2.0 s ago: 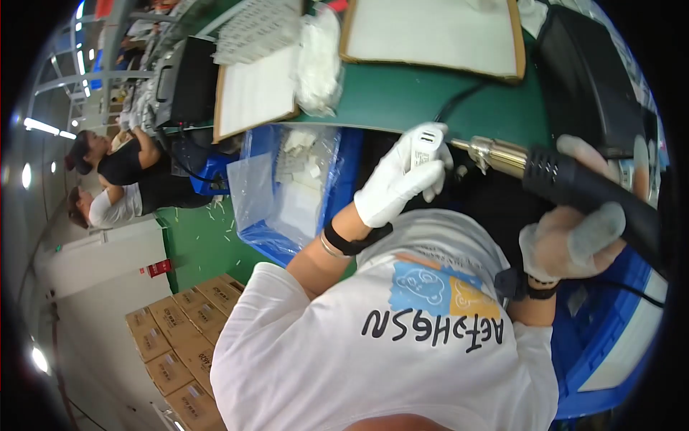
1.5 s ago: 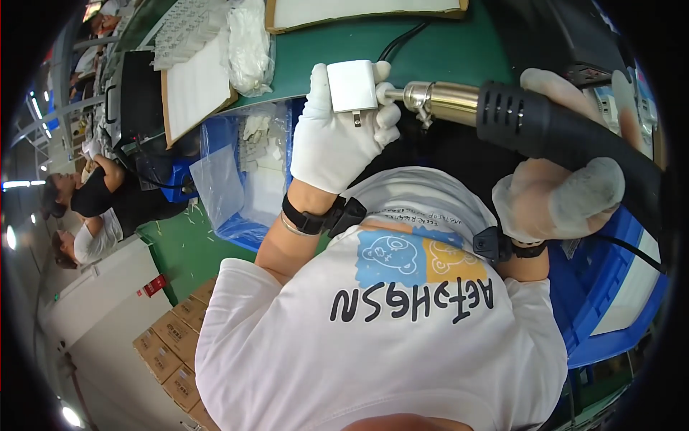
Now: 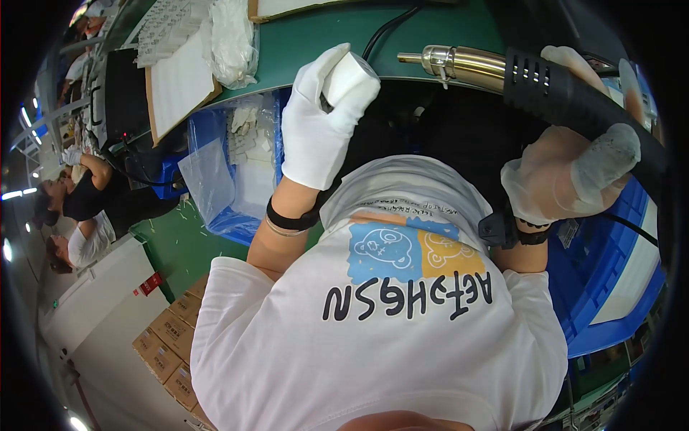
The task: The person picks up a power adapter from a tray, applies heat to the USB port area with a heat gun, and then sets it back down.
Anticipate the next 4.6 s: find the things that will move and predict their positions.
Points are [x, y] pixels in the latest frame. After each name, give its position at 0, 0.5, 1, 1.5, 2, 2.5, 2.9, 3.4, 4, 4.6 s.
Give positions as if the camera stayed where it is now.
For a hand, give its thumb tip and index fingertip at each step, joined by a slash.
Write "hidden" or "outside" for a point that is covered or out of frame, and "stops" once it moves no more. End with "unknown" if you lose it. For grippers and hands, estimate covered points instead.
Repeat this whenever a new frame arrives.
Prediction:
black heat gun with metal nozzle: [560, 95] [508, 99] [578, 94] [575, 94] [580, 98] [579, 99] [581, 104] [586, 101] [585, 103] [582, 109]
white USB power adapter: [351, 82] [355, 82] [334, 85] [346, 81] [341, 80] [312, 72] [276, 72] [293, 76] [231, 73] hidden
left hand: [377, 93]/[338, 49] [378, 97]/[336, 42] [301, 67]/[354, 69] [314, 73]/[364, 66] [305, 74]/[356, 65] [269, 63]/[324, 55] [245, 48]/[306, 59] [275, 41]/[333, 74] [204, 58]/[244, 63] [161, 63]/[151, 53]

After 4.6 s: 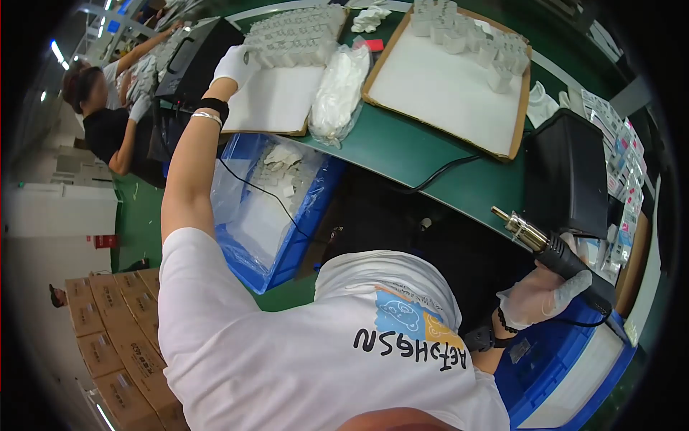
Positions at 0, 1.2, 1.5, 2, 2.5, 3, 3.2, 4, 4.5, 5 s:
black heat gun with metal nozzle: [560, 259] [560, 263] [565, 271] [569, 252] [541, 266] [516, 265] [514, 262] [515, 257] [518, 256] [511, 264]
white USB power adapter: hidden hidden [452, 55] [415, 176] [418, 196] [417, 204] [416, 204] [414, 202] [402, 201] [404, 204]
left hand: [256, 64]/[254, 48] [443, 39]/[452, 29] [440, 68]/[449, 40] [424, 201]/[421, 154] [419, 223]/[423, 179] [418, 229]/[423, 186] [416, 227]/[421, 186] [417, 226]/[419, 183] [426, 221]/[421, 187] [423, 218]/[425, 193]
right hand: [589, 283]/[581, 242] [589, 293]/[583, 251] [590, 306]/[587, 259] [586, 278]/[594, 243] [566, 297]/[557, 239] [548, 296]/[536, 235] [536, 297]/[519, 244] [543, 284]/[525, 234] [537, 289]/[518, 233] [538, 298]/[524, 233]

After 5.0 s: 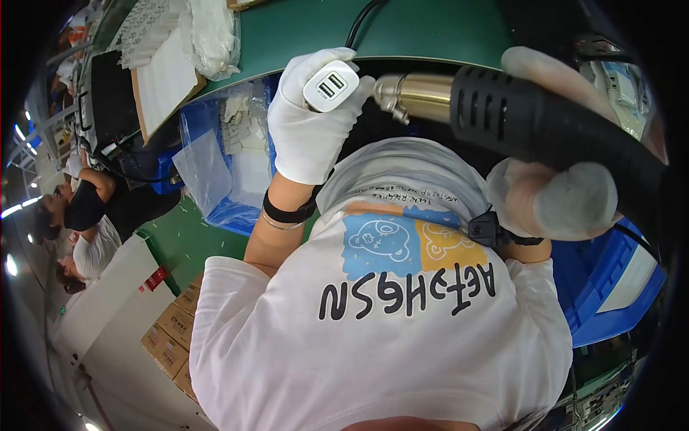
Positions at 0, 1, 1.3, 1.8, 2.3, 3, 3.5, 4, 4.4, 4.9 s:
black heat gun with metal nozzle: [527, 116] [517, 120] [517, 131] [519, 119] [517, 127] [541, 84] [511, 99] [513, 100] [515, 94] [526, 104]
white USB power adapter: [331, 86] [332, 86] [332, 87] [333, 87] [334, 85] [311, 86] [314, 84] [312, 84] [312, 81] [329, 74]
left hand: [370, 91]/[349, 59] [368, 88]/[341, 59] [365, 89]/[341, 61] [363, 91]/[341, 59] [363, 89]/[341, 57] [359, 85]/[305, 53] [359, 90]/[304, 54] [355, 91]/[304, 53] [356, 92]/[305, 52] [359, 94]/[320, 45]
right hand: [606, 195]/[527, 51] [569, 197]/[527, 65] [585, 196]/[542, 59] [609, 195]/[567, 51] [611, 172]/[570, 49] [611, 145]/[575, 43] [593, 150]/[574, 34] [585, 160]/[566, 30] [597, 145]/[568, 33] [590, 160]/[596, 53]

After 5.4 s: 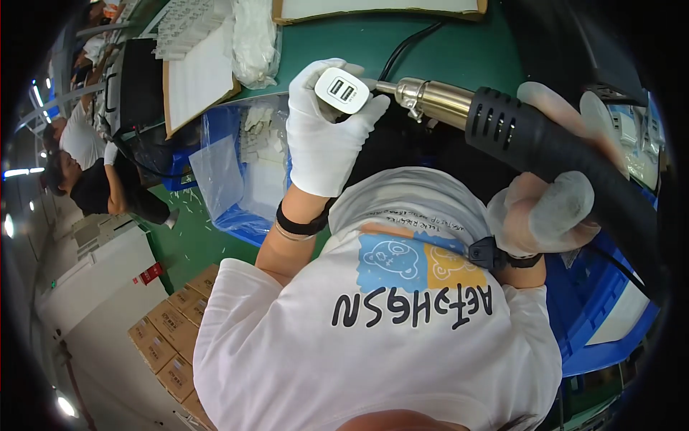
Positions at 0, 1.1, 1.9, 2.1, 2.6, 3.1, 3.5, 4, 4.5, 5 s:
black heat gun with metal nozzle: [527, 136] [524, 175] [540, 106] [486, 117] [541, 121] [556, 120] [589, 127] [615, 163] [588, 159] [580, 163]
white USB power adapter: [341, 91] [352, 100] [381, 126] [397, 136] [389, 130] [387, 132] [374, 132] [368, 123] [331, 101] [339, 100]
left hand: [383, 109]/[340, 63] [392, 113]/[345, 72] [408, 149]/[394, 96] [422, 163]/[411, 106] [417, 155]/[410, 105] [409, 155]/[408, 109] [396, 150]/[395, 108] [391, 151]/[395, 87] [367, 115]/[351, 72] [370, 120]/[360, 79]
right hand: [575, 207]/[574, 97] [562, 226]/[570, 117] [530, 134]/[560, 77] [489, 145]/[534, 96] [521, 155]/[563, 110] [537, 151]/[590, 105] [588, 172]/[619, 124] [633, 260]/[610, 158] [638, 235]/[609, 140] [634, 245]/[635, 153]

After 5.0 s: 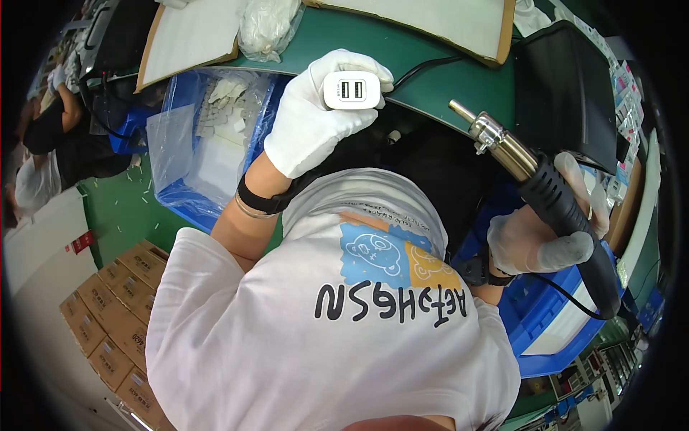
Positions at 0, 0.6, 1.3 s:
black heat gun with metal nozzle: [551, 196] [561, 207] [583, 202]
white USB power adapter: [351, 91] [368, 92] [379, 77]
left hand: [373, 117]/[380, 78] [384, 127]/[403, 84] [391, 87]/[417, 81]
right hand: [587, 260]/[597, 198] [604, 273]/[617, 195] [616, 268]/[613, 210]

